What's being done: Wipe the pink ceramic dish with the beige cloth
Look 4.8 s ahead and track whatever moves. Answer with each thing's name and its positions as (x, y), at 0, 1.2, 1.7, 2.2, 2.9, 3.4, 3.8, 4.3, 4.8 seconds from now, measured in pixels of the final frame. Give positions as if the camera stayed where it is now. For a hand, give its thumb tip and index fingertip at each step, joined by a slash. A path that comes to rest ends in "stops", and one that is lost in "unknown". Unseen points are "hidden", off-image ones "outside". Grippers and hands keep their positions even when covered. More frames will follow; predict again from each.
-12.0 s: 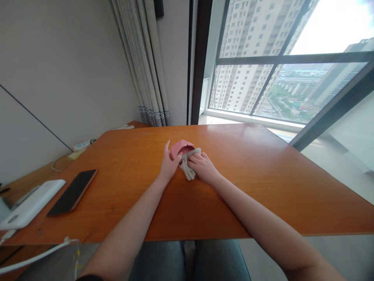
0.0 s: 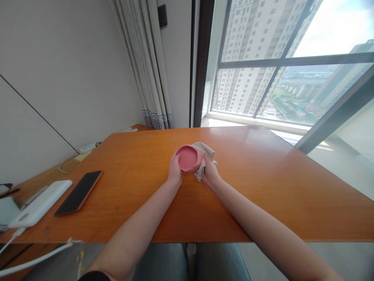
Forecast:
pink ceramic dish: (189, 158) (190, 163) (189, 159) (165, 146) (228, 145) (236, 150) (239, 150) (245, 150) (245, 150)
beige cloth: (204, 158) hidden (205, 158) (193, 163) (189, 168) (189, 168) (189, 169) (191, 167) (184, 155)
left hand: (180, 154)/(182, 151) (184, 154)/(188, 157) (185, 155)/(184, 152) (162, 150)/(165, 147) (193, 161)/(195, 161) (200, 181)/(201, 174) (197, 183)/(198, 178) (188, 160)/(188, 159) (160, 151)/(154, 146)

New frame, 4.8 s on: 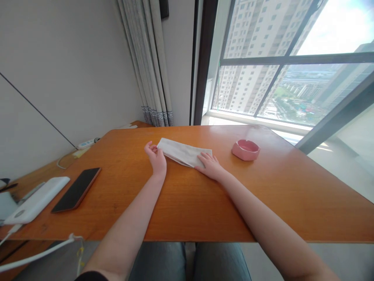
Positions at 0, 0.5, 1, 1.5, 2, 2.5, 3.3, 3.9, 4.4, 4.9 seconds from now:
beige cloth: (184, 153) (193, 153) (192, 155) (191, 156) (190, 157) (190, 157) (191, 164) stops
left hand: (159, 149)/(153, 143) (178, 162)/(181, 162) (176, 163)/(178, 163) (174, 162)/(178, 164) (194, 166)/(194, 159) (186, 158)/(186, 157) (170, 152)/(171, 153) (172, 151)/(174, 147) (169, 155)/(170, 155) (165, 153)/(166, 156)
right hand: (195, 168)/(197, 157) (204, 164)/(201, 161) (209, 163)/(205, 163) (207, 167)/(205, 166) (195, 163)/(198, 155) (199, 161)/(201, 155) (214, 152)/(211, 153) (211, 151)/(211, 144) (196, 163)/(198, 155) (196, 165)/(197, 156)

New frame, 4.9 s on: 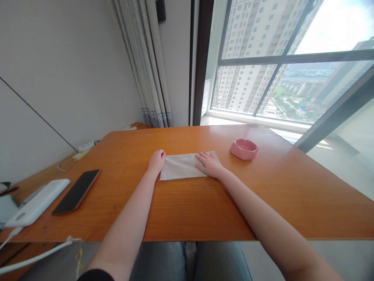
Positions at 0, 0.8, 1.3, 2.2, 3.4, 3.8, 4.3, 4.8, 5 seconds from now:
beige cloth: (188, 165) (188, 161) (180, 158) (185, 160) (265, 177) stops
left hand: (164, 154)/(165, 156) (173, 160)/(167, 160) (167, 149)/(164, 145) (192, 159)/(194, 157) (192, 165)/(194, 160) (193, 166)/(195, 165) stops
right hand: (195, 165)/(196, 156) (201, 159)/(208, 152) (197, 162)/(197, 156) (200, 159)/(198, 155) (246, 170)/(243, 166) (202, 161)/(201, 151) (192, 158)/(186, 159) (191, 158)/(186, 157) (203, 152)/(202, 142)

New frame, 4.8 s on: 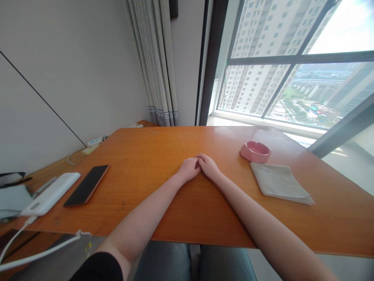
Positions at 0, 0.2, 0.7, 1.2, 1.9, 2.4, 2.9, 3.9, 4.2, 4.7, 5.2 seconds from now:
pink ceramic dish: (255, 152) (255, 152) (255, 150) (205, 149) (198, 154) (199, 155) (201, 156) (186, 145) (152, 144) (137, 155) (136, 156)
beige cloth: (279, 183) (279, 183) (279, 183) (279, 183) (279, 183) (278, 179) (202, 149) (191, 146) (157, 145) (139, 157) (138, 158)
left hand: (200, 166)/(201, 166) (200, 166)/(202, 166) (200, 166)/(202, 166) (209, 173)/(211, 154) (193, 153)/(192, 145) (194, 153)/(193, 146) (194, 153)/(193, 146) (183, 148)/(183, 141) (152, 143)/(151, 135) (135, 151)/(138, 146) unknown
right hand: (199, 159)/(194, 157) (212, 152)/(211, 142) (244, 152)/(249, 152) (204, 160)/(206, 161) (197, 165)/(196, 158) (255, 173)/(256, 172) (198, 159)/(198, 157) (192, 162)/(189, 153) (198, 157)/(197, 147) stops

